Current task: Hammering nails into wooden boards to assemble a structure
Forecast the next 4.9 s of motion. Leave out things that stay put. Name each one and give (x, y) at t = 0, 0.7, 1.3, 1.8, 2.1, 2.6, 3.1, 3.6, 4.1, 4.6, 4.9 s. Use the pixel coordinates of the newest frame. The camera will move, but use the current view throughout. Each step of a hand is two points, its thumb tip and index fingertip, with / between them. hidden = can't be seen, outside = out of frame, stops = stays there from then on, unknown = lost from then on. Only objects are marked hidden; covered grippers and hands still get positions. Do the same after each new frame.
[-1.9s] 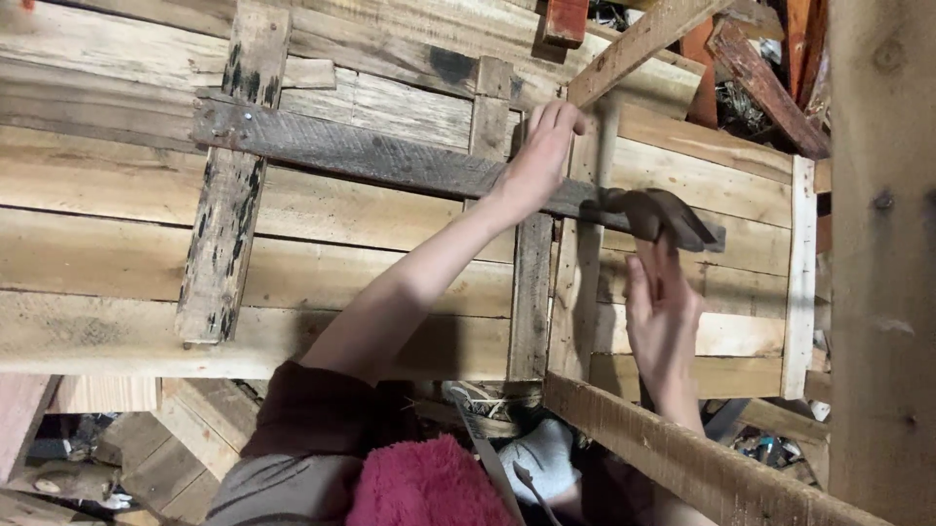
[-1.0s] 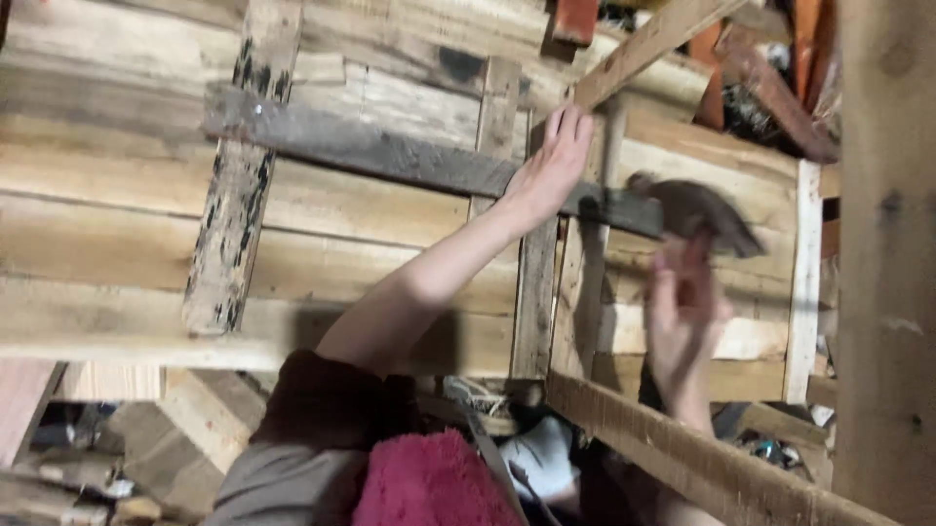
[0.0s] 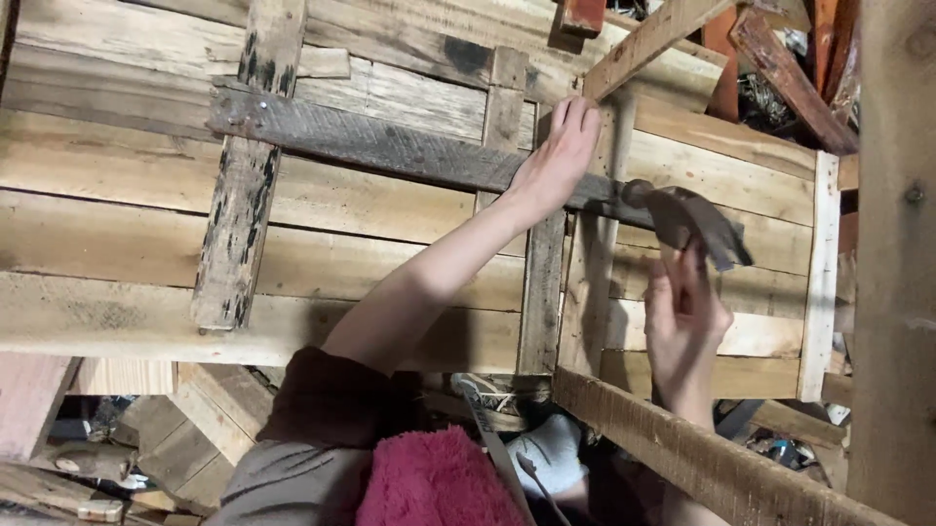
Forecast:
claw hammer: (683, 229) (678, 233) (673, 221) (704, 217) (692, 218) (693, 226) (698, 214) (675, 214) (684, 212) (712, 229) (722, 221)
left hand: (570, 142)/(591, 120) (612, 208)/(607, 199) (601, 210)/(600, 199) (603, 209)/(599, 200) (604, 206)/(603, 199) (572, 151)/(600, 130) (570, 152)/(598, 131) (576, 142)/(601, 130) stops
right hand: (657, 261)/(668, 242) (659, 254)/(662, 264) (656, 256)/(679, 216) (679, 253)/(684, 219) (667, 254)/(684, 213) (669, 263)/(690, 224) (681, 256)/(699, 220) (662, 262)/(677, 234) (662, 253)/(662, 239) (675, 262)/(668, 265) (700, 264)/(689, 263)

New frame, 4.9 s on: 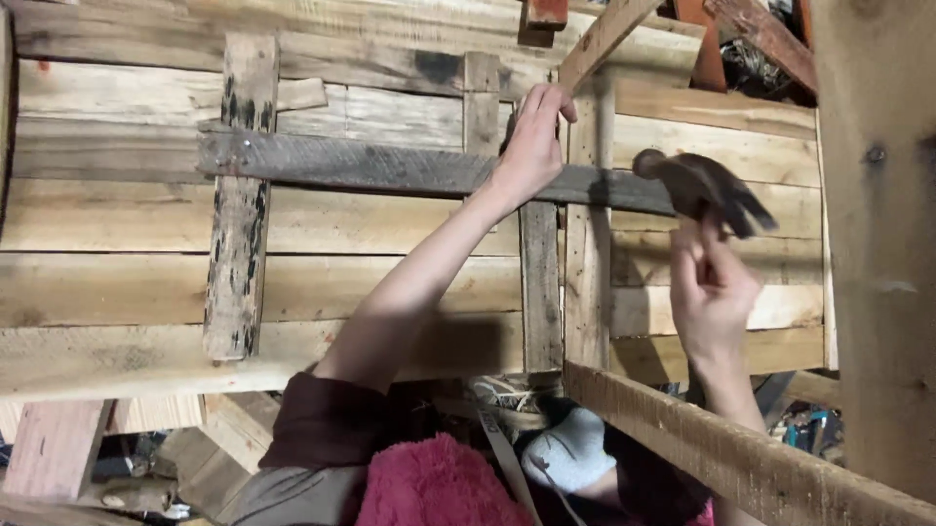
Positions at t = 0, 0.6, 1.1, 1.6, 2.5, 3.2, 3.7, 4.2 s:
claw hammer: (698, 194) (648, 198) (674, 199) (722, 190) (674, 198) (653, 207) (678, 192) (717, 202)
left hand: (542, 139)/(568, 117) (545, 128)/(560, 99) (550, 128)/(560, 106) (560, 127)/(563, 105) (556, 129)/(561, 104) (557, 129)/(558, 105) (556, 127)/(558, 101) (553, 122)/(557, 97)
right hand: (683, 240)/(672, 240) (639, 241)/(635, 256) (661, 243)/(655, 239) (695, 239)/(698, 274) (661, 243)/(649, 243) (644, 247)/(644, 226) (663, 243)/(656, 250) (691, 248)/(691, 279)

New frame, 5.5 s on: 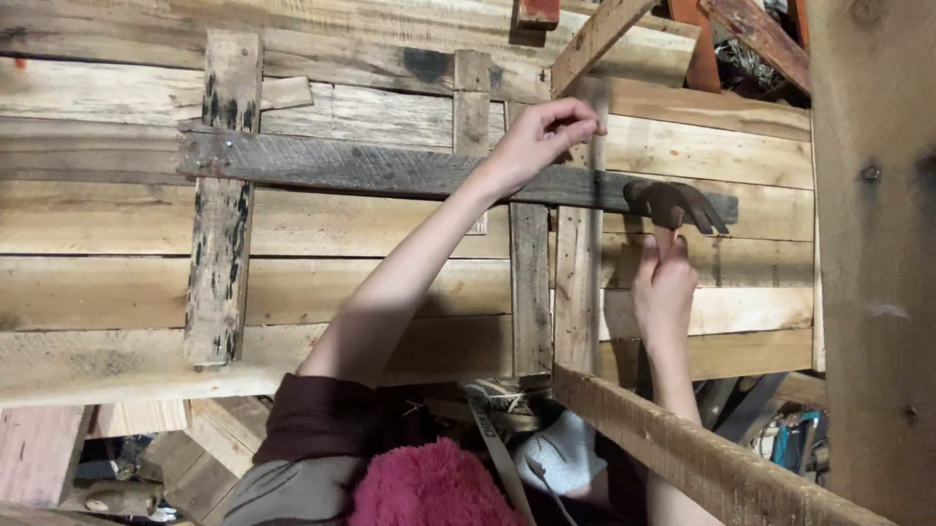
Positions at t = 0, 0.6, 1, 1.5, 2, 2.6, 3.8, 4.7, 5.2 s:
claw hammer: (667, 215) (671, 211) (669, 214) (642, 210) (663, 205) (654, 210) (642, 208) (640, 214) (660, 209)
left hand: (595, 128)/(602, 123) (583, 188)/(586, 181) (578, 197)/(581, 192) (575, 200)/(571, 188) (576, 199)/(571, 193) (582, 195)/(574, 191) (546, 128)/(581, 113) (542, 121)/(578, 106) (557, 120)/(578, 110)
right hand: (651, 238)/(651, 249) (650, 238)/(655, 246) (647, 243)/(663, 233) (630, 248)/(633, 219) (640, 238)/(651, 195) (637, 245)/(643, 215) (630, 243)/(644, 200) (628, 248)/(629, 228) (642, 251)/(658, 222)

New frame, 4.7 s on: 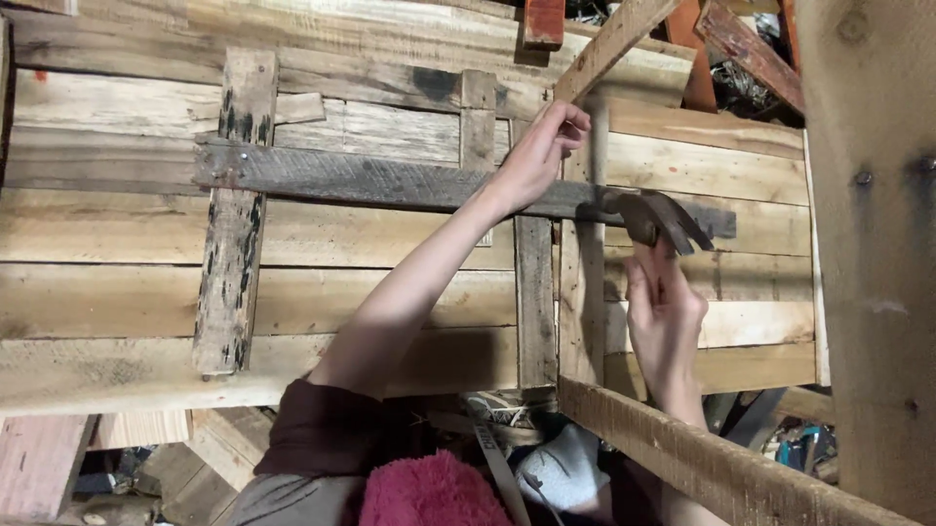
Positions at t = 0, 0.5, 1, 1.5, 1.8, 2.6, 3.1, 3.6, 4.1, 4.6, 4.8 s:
claw hammer: (649, 225) (668, 220) (609, 239) (690, 230) (681, 232) (684, 224) (689, 224) (676, 221) (647, 216) (647, 215) (659, 211)
left hand: (551, 134)/(587, 120) (566, 133)/(587, 124) (549, 134)/(573, 123) (599, 212)/(606, 192) (604, 208)/(602, 194) (598, 186)/(594, 183) (599, 193)/(592, 185) (590, 202)/(580, 198) (582, 209)/(575, 204) stops
right hand: (637, 258)/(639, 239) (651, 261)/(667, 233) (600, 273)/(618, 248) (665, 261)/(702, 237) (658, 262)/(695, 233) (666, 259)/(708, 226) (670, 258)/(714, 226) (652, 257)/(679, 238) (633, 247)/(631, 235) (632, 250)/(633, 223) (639, 244)/(649, 206)

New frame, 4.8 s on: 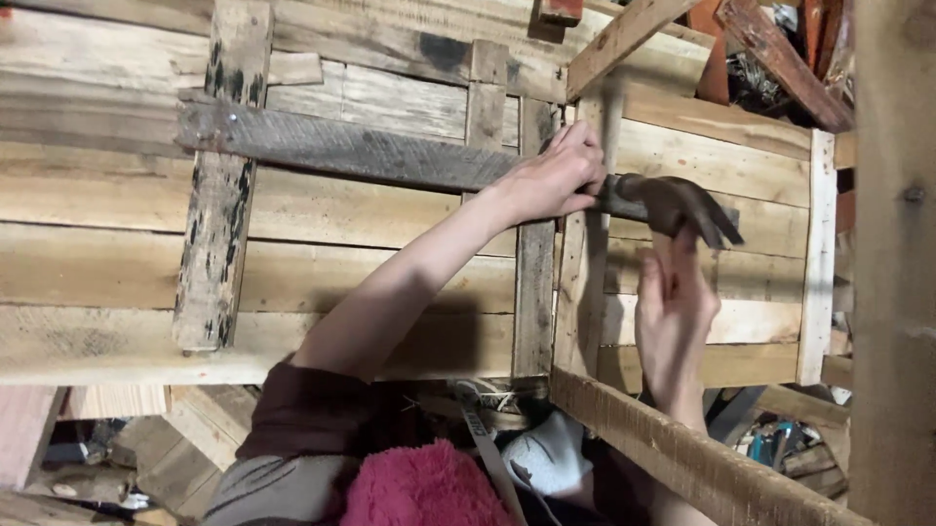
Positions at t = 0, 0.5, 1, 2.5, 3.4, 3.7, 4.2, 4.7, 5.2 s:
claw hammer: (673, 215) (666, 221) (664, 217) (705, 221) (702, 220) (668, 216) (657, 212) (708, 211) (684, 213)
left hand: (589, 209)/(582, 196) (574, 214)/(581, 198) (576, 212)/(582, 196) (573, 214)/(586, 198) (552, 122)/(554, 104) (548, 120)/(559, 67) (546, 110)/(541, 84) stops
right hand: (648, 246)/(662, 208) (643, 257)/(663, 216) (638, 243)/(664, 205) (666, 251)/(674, 227) (678, 255)/(682, 222) (644, 255)/(657, 223) (639, 246)/(639, 223) (671, 242)/(667, 238) (655, 248)/(664, 220)

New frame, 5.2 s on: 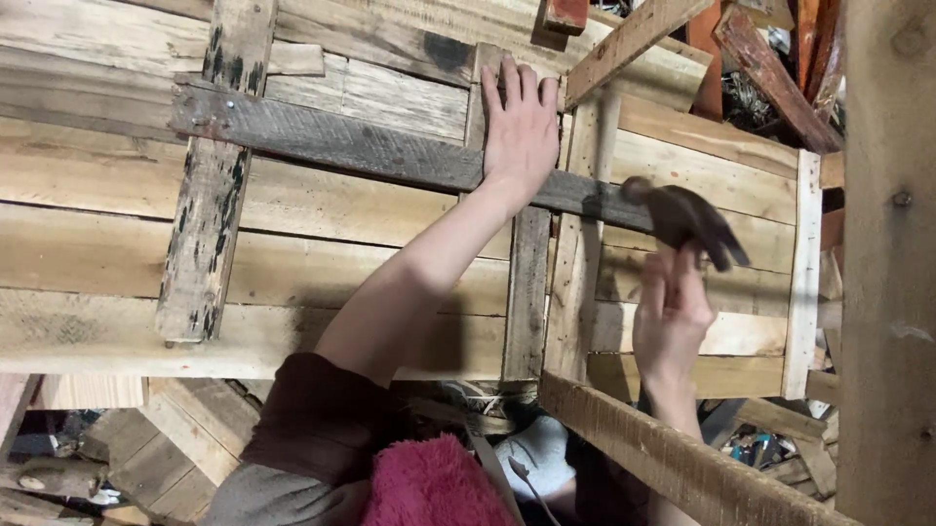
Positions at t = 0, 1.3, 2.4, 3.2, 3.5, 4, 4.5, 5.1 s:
claw hammer: (682, 224) (697, 229) (672, 228) (675, 229) (672, 229) (700, 223) (662, 220) (662, 219)
left hand: (542, 111)/(535, 89) (540, 112)/(535, 89) (602, 212)/(603, 192) (594, 207)/(600, 203) (592, 211)/(591, 204) (590, 214)/(584, 205) (583, 215)/(578, 209) (591, 219)/(581, 204)
right hand: (652, 258)/(661, 230) (659, 260)/(665, 242) (645, 251)/(662, 250) (653, 252)/(663, 255) (651, 257)/(652, 258) (660, 243)/(652, 256) (643, 249)/(638, 257) (645, 246)/(642, 265)

